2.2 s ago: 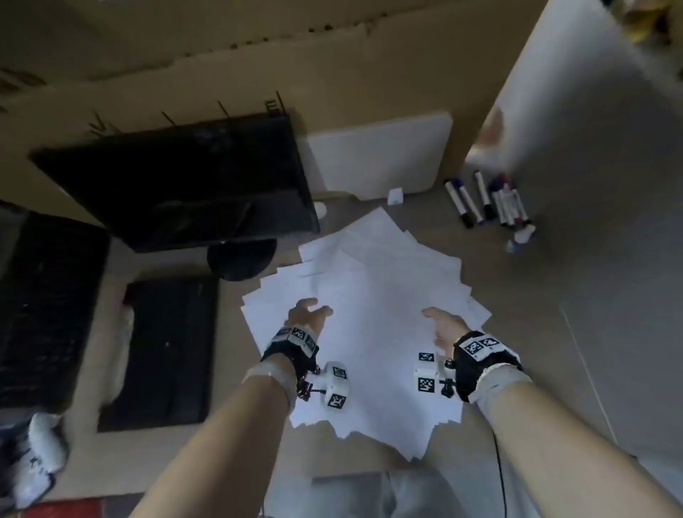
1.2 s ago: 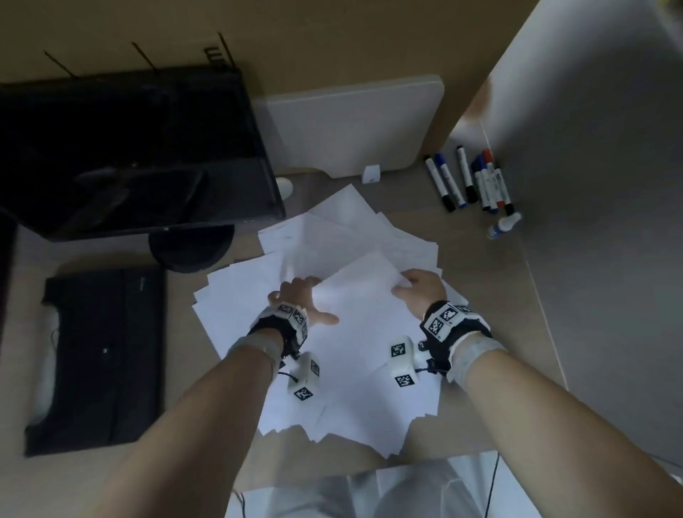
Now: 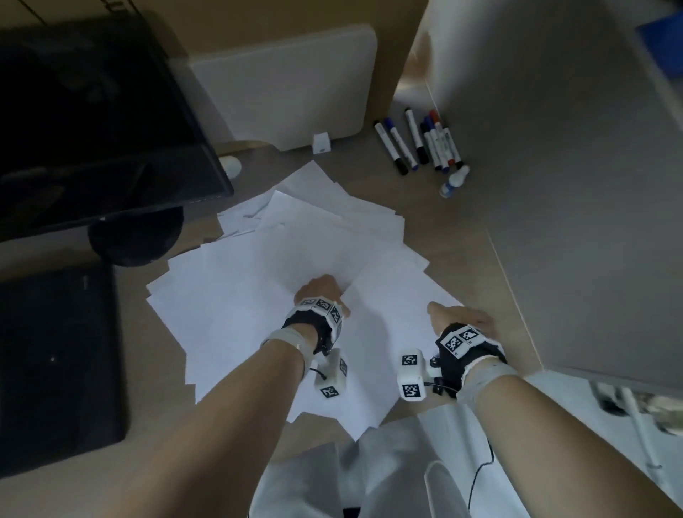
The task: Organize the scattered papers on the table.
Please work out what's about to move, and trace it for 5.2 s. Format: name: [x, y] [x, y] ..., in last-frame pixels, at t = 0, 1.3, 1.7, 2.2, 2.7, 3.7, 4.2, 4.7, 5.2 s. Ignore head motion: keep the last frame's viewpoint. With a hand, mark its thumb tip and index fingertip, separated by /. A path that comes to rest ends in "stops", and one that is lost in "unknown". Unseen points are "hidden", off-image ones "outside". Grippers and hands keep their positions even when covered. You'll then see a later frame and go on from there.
stack of white paper sheets: [357, 320] [280, 334] [304, 309] [309, 299] [251, 320] [339, 295] [305, 298] [310, 267] [312, 251]
left hand: [348, 315]/[335, 302] [243, 318]/[235, 317] [264, 303]/[245, 296] [262, 307]/[236, 292] [217, 301]/[205, 312] [319, 296]/[288, 287] [292, 309]/[278, 304] [299, 286]/[287, 290] [306, 264]/[285, 277]
right hand: [433, 310]/[456, 332] [303, 292]/[330, 282] [332, 297]/[345, 294] [352, 286]/[356, 282] [264, 302]/[299, 294] [354, 291]/[392, 285] [351, 274]/[347, 261] [345, 256]/[368, 223] [347, 243]/[348, 238]

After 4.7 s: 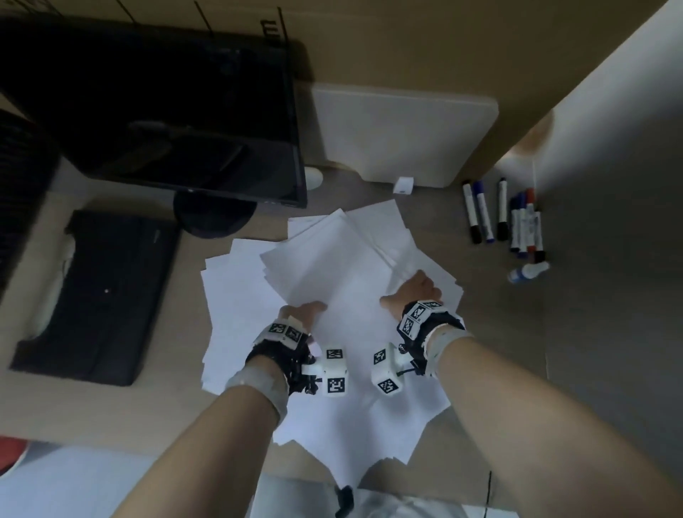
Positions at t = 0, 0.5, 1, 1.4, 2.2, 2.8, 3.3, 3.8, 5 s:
stack of white paper sheets: [347, 299] [355, 285] [398, 256] [415, 241] [361, 281] [337, 278] [298, 279] [270, 318] [386, 266]
left hand: [330, 316]/[318, 312] [345, 297]/[320, 299] [352, 289]/[336, 274] [363, 267]/[361, 257] [325, 252]/[318, 249] [300, 258]/[284, 240] [262, 273]/[259, 279] [246, 310]/[229, 310] [347, 239]/[350, 232]
right hand: [385, 303]/[419, 278] [391, 292]/[394, 286] [445, 264]/[452, 256] [469, 264]/[468, 247] [408, 263]/[416, 253] [370, 274]/[373, 258] [329, 288]/[351, 279] [290, 315]/[314, 314] [405, 283]/[422, 296]

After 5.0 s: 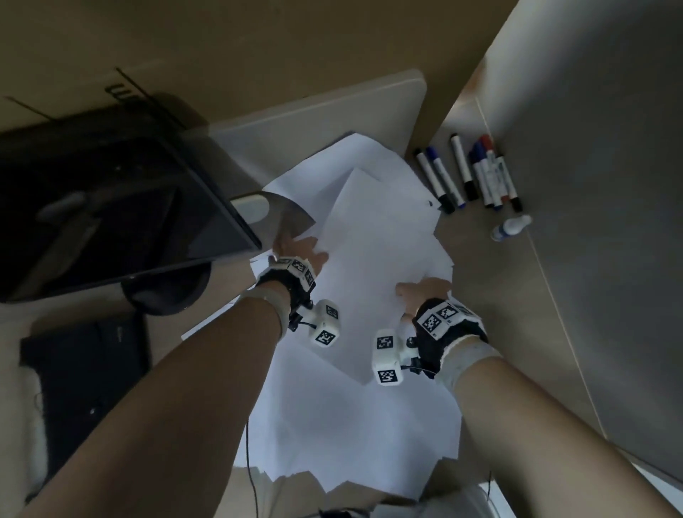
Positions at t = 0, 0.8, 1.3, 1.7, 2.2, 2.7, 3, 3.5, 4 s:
stack of white paper sheets: [368, 272] [366, 308] [341, 385] [329, 396] [388, 393] [340, 388] [361, 372] [339, 368] [295, 404]
left hand: [318, 259]/[319, 249] [325, 312]/[312, 310] [282, 408]/[276, 400] [293, 403]/[250, 400] [305, 396]/[270, 394] [261, 403]/[264, 397] [294, 358]/[274, 343] [247, 359]/[250, 357] [225, 409]/[219, 399]
right hand: [393, 286]/[415, 288] [397, 310]/[410, 303] [382, 387]/[405, 364] [347, 398]/[375, 380] [432, 382]/[472, 370] [389, 375]/[395, 366] [405, 369]/[432, 373] [399, 366]/[413, 354] [338, 375]/[352, 358]

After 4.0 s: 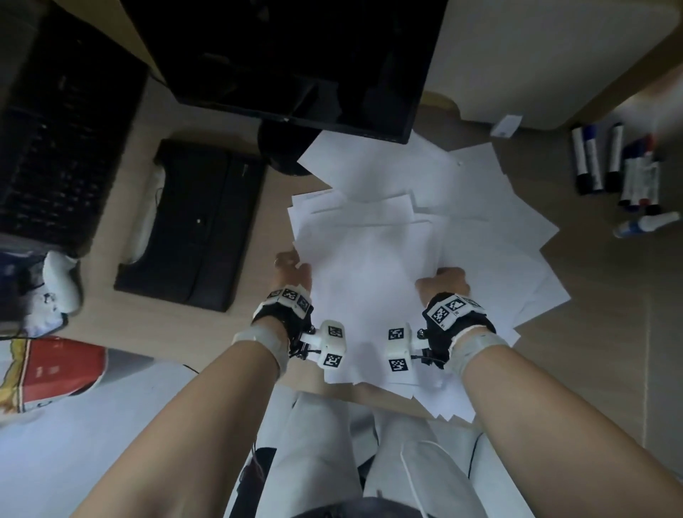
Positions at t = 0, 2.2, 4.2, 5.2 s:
stack of white paper sheets: [368, 294] [371, 290] [390, 302] [392, 313]
right hand: [420, 284]/[434, 278] [432, 288]/[428, 283] [466, 280]/[468, 292] [443, 307]/[474, 311]

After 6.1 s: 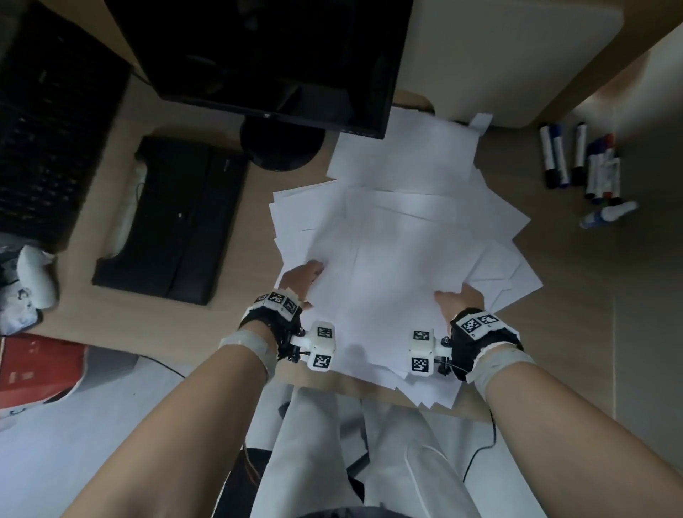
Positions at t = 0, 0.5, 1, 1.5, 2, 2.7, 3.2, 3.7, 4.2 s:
stack of white paper sheets: [390, 283] [388, 283] [389, 278] [402, 286] [387, 286] [359, 287] [373, 295] [373, 295] [383, 282]
white paper sheet with a corner dot: [406, 155] [406, 155] [406, 155] [406, 155] [406, 155] [406, 155] [406, 155] [405, 96] [389, 142]
left hand: [324, 263]/[321, 270] [326, 249]/[318, 246] [311, 302]/[308, 304] [337, 233]/[315, 214] [312, 286]/[310, 289] [327, 276]/[311, 277] [333, 200]/[310, 198] [349, 173]/[346, 186] [349, 198]/[337, 196]
right hand: [442, 291]/[464, 290] [433, 283]/[443, 291] [433, 285]/[436, 293] [440, 292]/[464, 299] [433, 286]/[453, 294] [415, 270]/[418, 288] [427, 202]/[447, 209] [426, 159]/[433, 175] [438, 202]/[440, 217]

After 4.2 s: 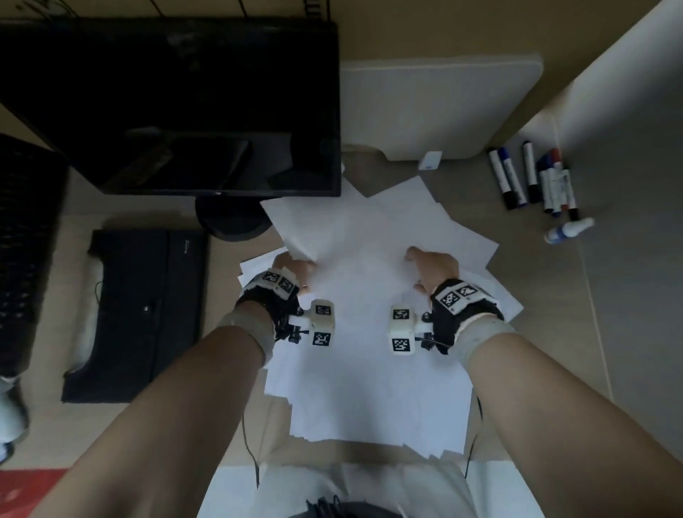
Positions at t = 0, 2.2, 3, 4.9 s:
stack of white paper sheets: [368, 331] [402, 324] [389, 343] [351, 352]
left hand: [317, 263]/[305, 259] [331, 354]/[321, 350] [376, 351]/[330, 342] [324, 359]/[303, 365]
right hand: [405, 254]/[410, 265] [455, 360]/[470, 359] [415, 355]/[442, 364] [378, 346]/[397, 336]

